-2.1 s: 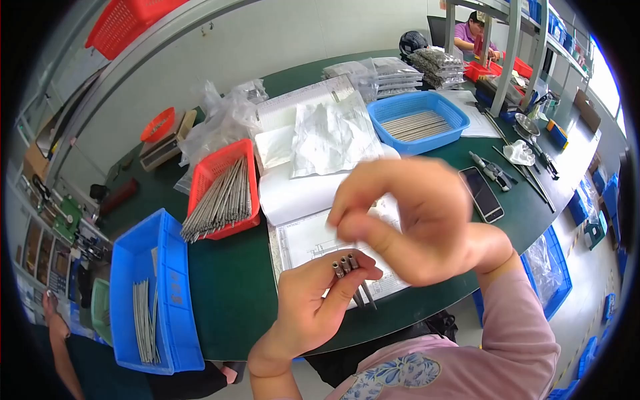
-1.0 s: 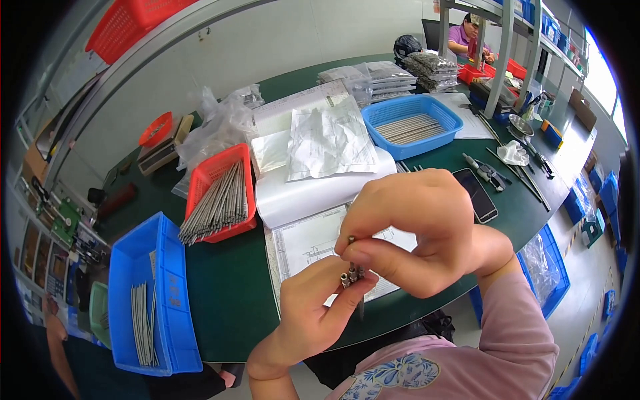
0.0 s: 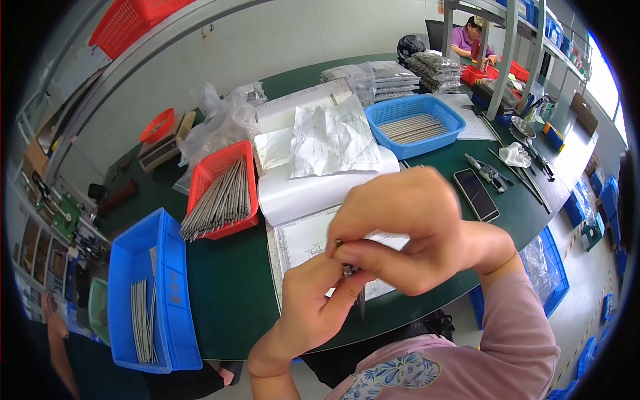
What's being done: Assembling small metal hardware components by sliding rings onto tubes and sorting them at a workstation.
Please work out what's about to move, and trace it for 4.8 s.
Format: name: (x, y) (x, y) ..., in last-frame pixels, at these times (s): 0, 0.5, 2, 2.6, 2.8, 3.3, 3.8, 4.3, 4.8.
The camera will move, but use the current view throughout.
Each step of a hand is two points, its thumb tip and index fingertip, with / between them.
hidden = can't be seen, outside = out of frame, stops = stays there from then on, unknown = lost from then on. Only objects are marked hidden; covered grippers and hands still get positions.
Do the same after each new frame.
thin metal pin: (340, 247) (483, 115) (389, 136) (357, 153) (354, 149) (358, 149) (349, 157) (294, 260) (333, 315)
small bunch of metal tubes: (353, 278) (375, 272) hidden hidden hidden hidden hidden hidden hidden
large bunch of metal tubes: (140, 318) (140, 318) (140, 318) (137, 319) (136, 320) (136, 320) (139, 316) (121, 303) (293, 283)
left hand: (369, 274)/(362, 271) (379, 280)/(385, 273) (149, 329)/(145, 328) (162, 342)/(148, 337) (160, 342)/(146, 336) (161, 339)/(157, 341) (148, 327)/(148, 328) (136, 308)/(135, 308) (288, 294)/(283, 289)
right hand: (349, 246)/(344, 241) (521, 86)/(480, 63) (406, 117)/(394, 115) (366, 139)/(360, 137) (363, 135)/(358, 133) (366, 135)/(359, 132) (358, 142)/(353, 142) (282, 247)/(280, 239) (333, 318)/(328, 316)

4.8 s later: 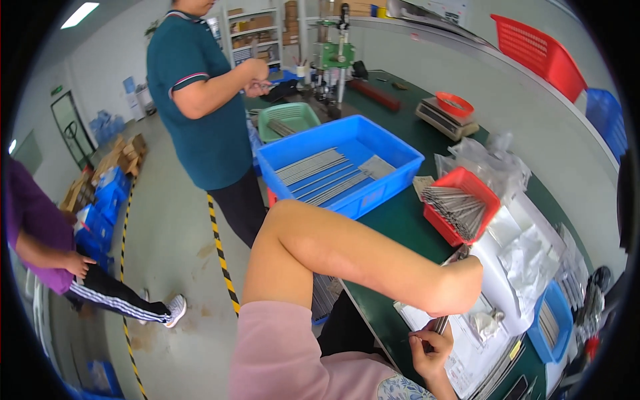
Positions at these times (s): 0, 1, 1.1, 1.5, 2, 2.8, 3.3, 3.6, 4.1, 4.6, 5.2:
thin metal pin: (416, 337) hidden hidden hidden hidden hidden hidden hidden hidden (487, 355) (498, 333)
large bunch of metal tubes: (449, 300) (471, 309) (475, 311) (473, 317) (472, 318) (481, 341) (447, 337) (449, 320) (464, 318) (473, 328) (475, 332)
left hand: (437, 299)/(437, 294) (489, 318)/(490, 317) (491, 321)/(491, 321) (493, 327)/(490, 328) (490, 322)/(491, 329) (486, 354)/(492, 347) (477, 355)/(477, 348) (475, 332)/(476, 320) (494, 327)/(497, 319) (483, 332)/(495, 330) (484, 341)/(495, 333)
right hand: (412, 338)/(414, 334) (419, 338)/(421, 335) (418, 336)/(421, 332) (418, 340)/(422, 338) (420, 336)/(423, 335) (415, 349)/(414, 345) (400, 350)/(400, 348) (405, 343)/(404, 341) (408, 350)/(410, 348) (485, 357)/(488, 352) (499, 339)/(507, 334)

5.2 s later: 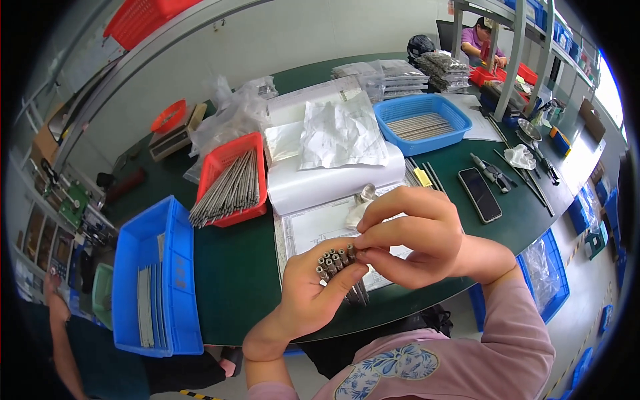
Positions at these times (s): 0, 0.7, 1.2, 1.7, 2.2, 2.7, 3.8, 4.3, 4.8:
thin metal pin: (358, 249) (353, 249) (355, 251) (368, 256) (376, 226) (382, 222) hidden hidden hidden
large bunch of metal tubes: (343, 271) (340, 276) (342, 275) (349, 276) (348, 272) (360, 273) (388, 260) (395, 256) (429, 259)
left hand: (361, 266)/(362, 242) (351, 271)/(354, 226) (351, 269)/(356, 223) (364, 271)/(372, 238) (366, 268)/(377, 241) (380, 270)/(392, 246) (417, 241)/(417, 231) (442, 231)/(436, 217) (429, 251)/(427, 247)
right hand: (371, 247)/(367, 239) (365, 249)/(361, 239) (364, 254)/(364, 242) (378, 256)/(375, 246) (381, 239)/(375, 225) (383, 230)/(378, 221) unknown

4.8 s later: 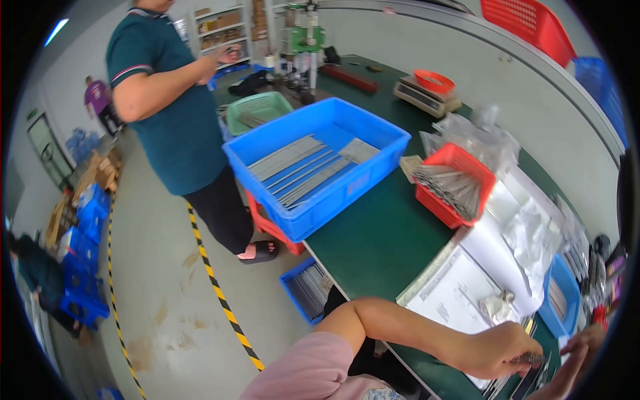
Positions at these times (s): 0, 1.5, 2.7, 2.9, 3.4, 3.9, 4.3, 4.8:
thin metal pin: hidden (545, 320) (552, 333) (553, 319) (552, 282) (546, 246) (552, 312) (547, 307)
large bunch of metal tubes: (515, 365) (497, 335) (513, 348) (519, 339) (511, 352) (501, 342) (494, 332) (493, 324)
single metal tube: hidden hidden (537, 338) (568, 308) (504, 164) hidden hidden hidden
left hand: (521, 360)/(522, 357) (504, 343)/(515, 331) (513, 349)/(529, 334) (520, 340)/(532, 325) (511, 352)/(521, 341) (504, 346)/(512, 339) (504, 341)/(512, 331) (505, 334)/(512, 325)
right hand: (600, 303)/(589, 315) (544, 327)/(546, 323) (550, 335)/(553, 331) unknown

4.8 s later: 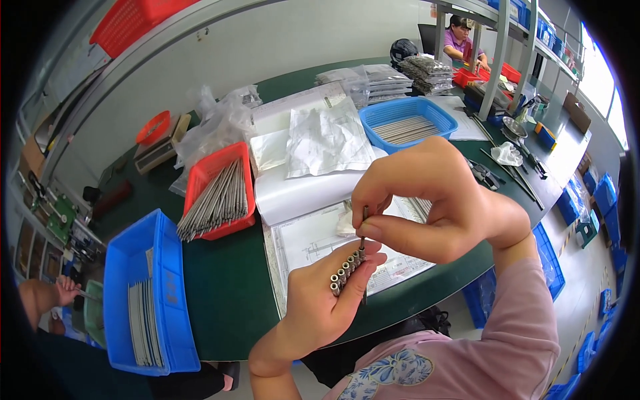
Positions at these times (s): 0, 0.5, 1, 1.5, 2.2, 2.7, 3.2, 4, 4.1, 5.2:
thin metal pin: (364, 226) (369, 223) (362, 226) (369, 226) (359, 221) (355, 230) (401, 258) hidden hidden (334, 221)
large bunch of metal tubes: (347, 274) (349, 273) (344, 275) (346, 278) (342, 272) (341, 276) (379, 284) (385, 251) (384, 251) (329, 273)
single metal tube: (362, 261) (367, 261) (365, 268) hidden hidden hidden (397, 266) (236, 139) (233, 143) hidden
left hand: (372, 266)/(372, 247) (377, 263)/(374, 248) (372, 266)/(371, 250) (371, 267)/(370, 256) (368, 266)/(365, 252) (365, 267)/(364, 254) (392, 280)/(392, 256) (387, 257)/(382, 237) (386, 257)/(381, 237) (359, 261)/(357, 246)
right hand: (374, 227)/(368, 218) (379, 225)/(376, 222) (376, 235)/(374, 228) (382, 226)/(377, 220) (371, 230)/(370, 221) (370, 234)/(362, 229) (402, 255)/(397, 248) (263, 96)/(258, 93) (257, 116)/(251, 114) (334, 221)/(335, 210)

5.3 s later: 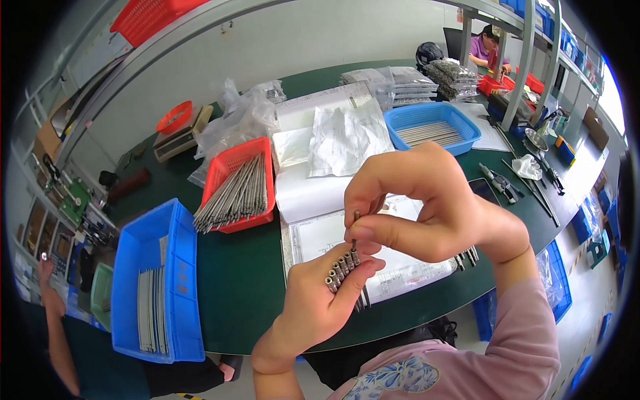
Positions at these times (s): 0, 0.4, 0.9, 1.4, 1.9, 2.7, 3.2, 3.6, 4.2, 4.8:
thin metal pin: (355, 229) (361, 232) (370, 237) (361, 242) (350, 242) (359, 240) (347, 241) hidden hidden hidden
large bunch of metal tubes: (343, 273) (343, 275) (344, 283) (350, 290) (346, 282) (346, 280) (344, 285) (357, 269) (380, 269) (385, 260)
single metal tube: (359, 268) (365, 267) (372, 275) (377, 283) (377, 285) (372, 271) (374, 286) (372, 256) (287, 218) (237, 194)
left hand: (374, 264)/(374, 249) (376, 266)/(376, 254) (377, 269)/(374, 262) (380, 278)/(379, 271) (375, 269)/(371, 268) (380, 265)/(381, 258) (376, 273)/(370, 270) (383, 261)/(383, 244) (410, 231)/(393, 218) (392, 265)/(385, 254)
right hand: (359, 225)/(363, 217) (363, 225)/(363, 220) (384, 241)/(382, 233) (371, 250)/(369, 241) (365, 246)/(364, 237) (359, 226)/(357, 220) (355, 244)/(354, 236) (383, 243)/(381, 234) (417, 60)/(408, 55) (255, 185)/(248, 184)

